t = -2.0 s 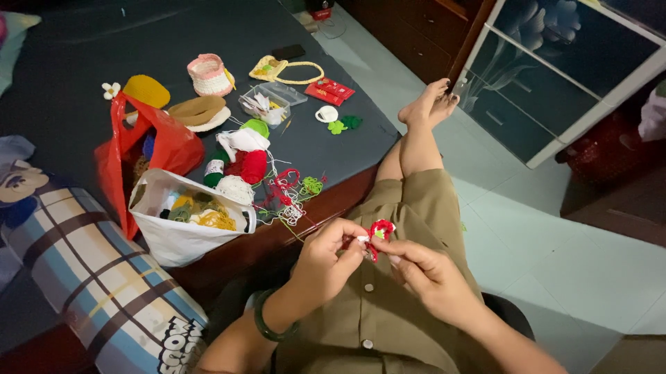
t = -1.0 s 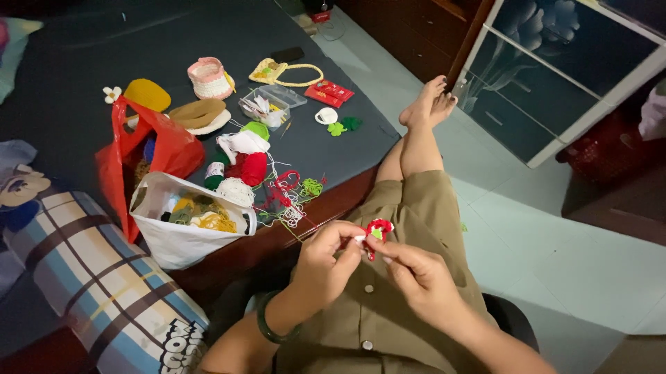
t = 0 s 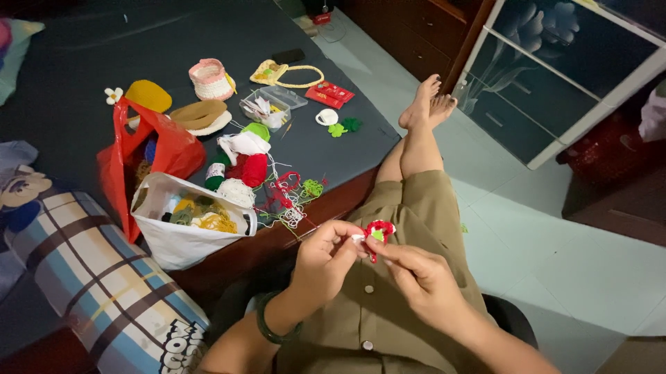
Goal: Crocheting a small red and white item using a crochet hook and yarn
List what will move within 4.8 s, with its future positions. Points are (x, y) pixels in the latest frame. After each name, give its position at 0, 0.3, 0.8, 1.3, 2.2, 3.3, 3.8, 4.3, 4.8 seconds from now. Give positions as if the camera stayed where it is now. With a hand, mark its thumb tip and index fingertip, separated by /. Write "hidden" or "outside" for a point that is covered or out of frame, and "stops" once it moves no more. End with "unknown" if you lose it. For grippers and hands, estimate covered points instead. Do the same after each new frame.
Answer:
small red and white crochet piece: (375, 235) (375, 234) (375, 234) (375, 234) (378, 234) (378, 238) (374, 225) (370, 228) (370, 250)
left hand: (353, 240)/(362, 238) (355, 243)/(363, 237) (355, 240)/(361, 236) (355, 242)/(361, 238) (358, 245)/(362, 234) (360, 243)/(367, 222) (362, 240)/(368, 220) (361, 233)/(368, 219) (374, 243)/(379, 243)
right hand: (394, 262)/(371, 243) (392, 262)/(371, 243) (388, 261)/(370, 242) (387, 262)/(370, 243) (388, 263)/(372, 244) (387, 260)/(371, 247) (384, 253)/(377, 236) (394, 252)/(377, 230) (393, 256)/(375, 235)

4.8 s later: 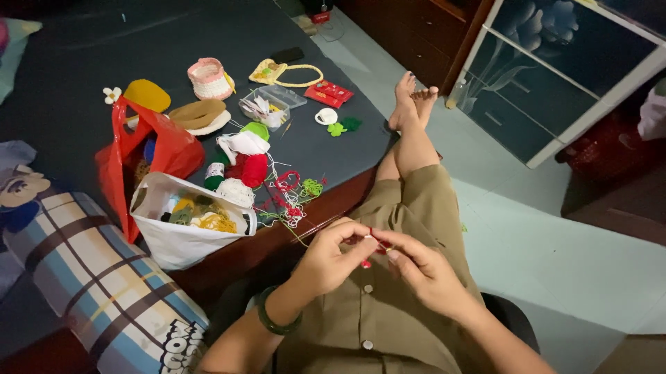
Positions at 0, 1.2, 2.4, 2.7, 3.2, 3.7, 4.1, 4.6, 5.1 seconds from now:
small red and white crochet piece: (369, 249) (370, 235) (366, 254) (376, 253) (370, 251) (369, 247) (368, 245) (369, 247) (365, 232)
yellow-handled crochet hook: hidden (383, 253) (398, 254) (395, 254) hidden hidden hidden (387, 248) hidden
left hand: (374, 242)/(378, 242) (364, 232)/(365, 212) (363, 253)/(373, 241) (369, 254)/(378, 243) (363, 250)/(370, 246) (362, 242)/(367, 243) (363, 244)/(367, 242) (357, 237)/(362, 243) (353, 236)/(351, 241)
right hand: (393, 255)/(375, 234) (385, 241)/(374, 228) (404, 260)/(405, 241) (401, 255)/(381, 232) (399, 250)/(378, 241) (403, 260)/(383, 249) (397, 253)/(375, 241) (394, 250)/(373, 236) (388, 255)/(368, 239)

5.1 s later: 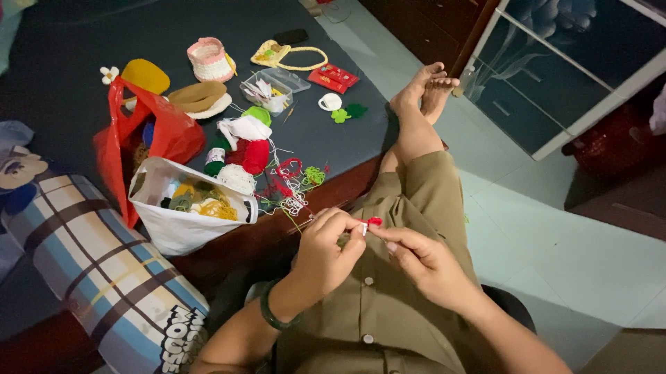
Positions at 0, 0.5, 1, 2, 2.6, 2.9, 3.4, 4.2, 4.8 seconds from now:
left hand: (356, 228)/(354, 233) (354, 226)/(355, 222) (352, 223)/(354, 222) (351, 226)/(356, 218) (352, 228)/(358, 225) (362, 225)/(360, 225) (353, 219)/(360, 222) (354, 222)/(358, 229) (354, 226)/(358, 240)
right hand: (392, 248)/(372, 232) (385, 245)/(366, 224) (382, 249)/(364, 226) (377, 247)/(362, 224) (377, 245)/(366, 224) (381, 245)/(368, 227) (383, 249)/(369, 223) (380, 250)/(368, 229) (378, 253)/(367, 236)

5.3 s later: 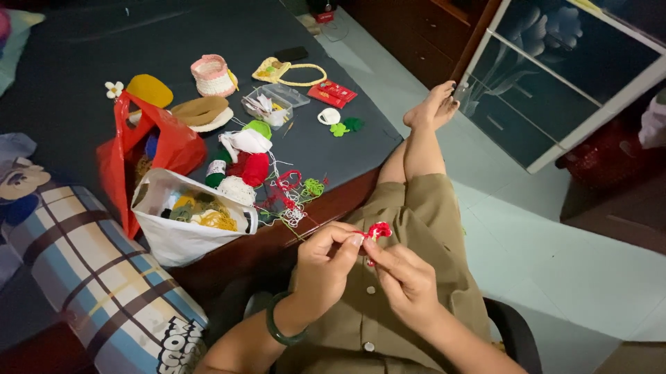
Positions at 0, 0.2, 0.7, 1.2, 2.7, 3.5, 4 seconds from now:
left hand: (354, 238)/(360, 248) (353, 236)/(359, 248) (353, 238)/(357, 250) (354, 241)/(357, 253) (353, 240)/(359, 250) (352, 222)/(363, 230) (350, 224)/(362, 226)
right hand: (378, 262)/(368, 245) (379, 262)/(368, 245) (381, 262)/(369, 249) (380, 263)/(370, 251) (379, 263)/(369, 249) (388, 248)/(375, 223) (389, 250)/(374, 224)

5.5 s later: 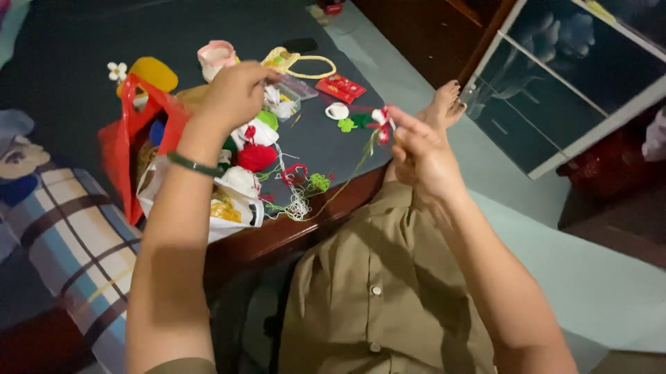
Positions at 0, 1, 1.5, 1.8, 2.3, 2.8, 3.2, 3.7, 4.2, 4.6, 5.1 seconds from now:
small red and white crochet piece: (381, 123) (576, 94) (411, 213) (401, 216) (395, 222) (397, 234) (394, 232) (392, 227) (396, 222) (401, 212) (403, 198)
yellow-handled crochet hook: hidden hidden (429, 224) (420, 230) hidden hidden hidden hidden (405, 239) (402, 235) (398, 230)
bright red yarn ball: (256, 158) (278, 165) (296, 164) stops
left hand: (257, 82)/(280, 78) (268, 179)/(275, 165) (390, 206)/(378, 185) (385, 219)/(380, 208) (393, 227)/(399, 207) (392, 227)/(397, 192) (386, 227)/(398, 199) (381, 226)/(393, 198) (383, 226)/(392, 196) (384, 219)/(388, 195) (387, 218)/(385, 194)
right hand: (398, 129)/(389, 109) (581, 113)/(574, 107) (438, 224)/(424, 196) (427, 231)/(412, 206) (416, 240)/(402, 215) (413, 239)/(400, 214) (411, 244)/(398, 221) (413, 243)/(400, 218) (412, 246)/(397, 219) (408, 242)/(396, 216) (400, 239)/(396, 206)

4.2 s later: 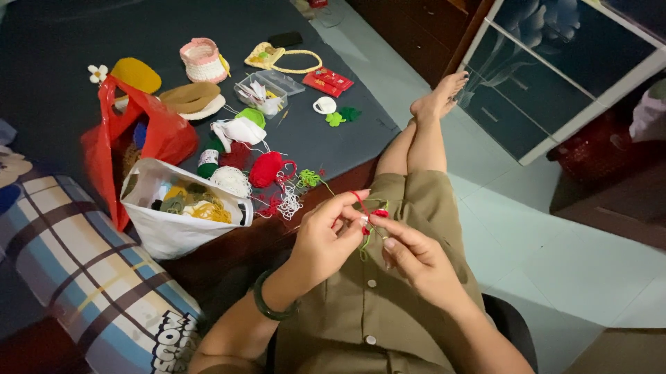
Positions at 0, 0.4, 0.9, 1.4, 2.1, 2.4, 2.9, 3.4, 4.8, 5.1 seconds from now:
small red and white crochet piece: (371, 220) (376, 209) (377, 196) (375, 199) (376, 202) (377, 204) (376, 207) (381, 216) (372, 242) (372, 229)
yellow-handled crochet hook: (382, 237) (379, 232) (374, 228) hidden hidden hidden hidden (378, 231) (388, 241) (387, 251)
left hand: (359, 225)/(366, 195) (360, 218)/(361, 194) (362, 217)/(358, 193) (354, 208)/(353, 189) (355, 210)/(354, 191) (357, 211)/(356, 191) (362, 220)/(365, 192) (367, 224)/(361, 184) (366, 232)/(374, 194) (362, 227)/(382, 201)
right hand: (390, 243)/(372, 217) (384, 239)/(371, 214) (376, 237)/(370, 204) (371, 240)/(366, 212) (373, 243)/(368, 216) (375, 242)/(371, 218) (376, 240)/(373, 218) (383, 234)/(377, 219) (392, 243)/(373, 220) (387, 239)/(373, 226)

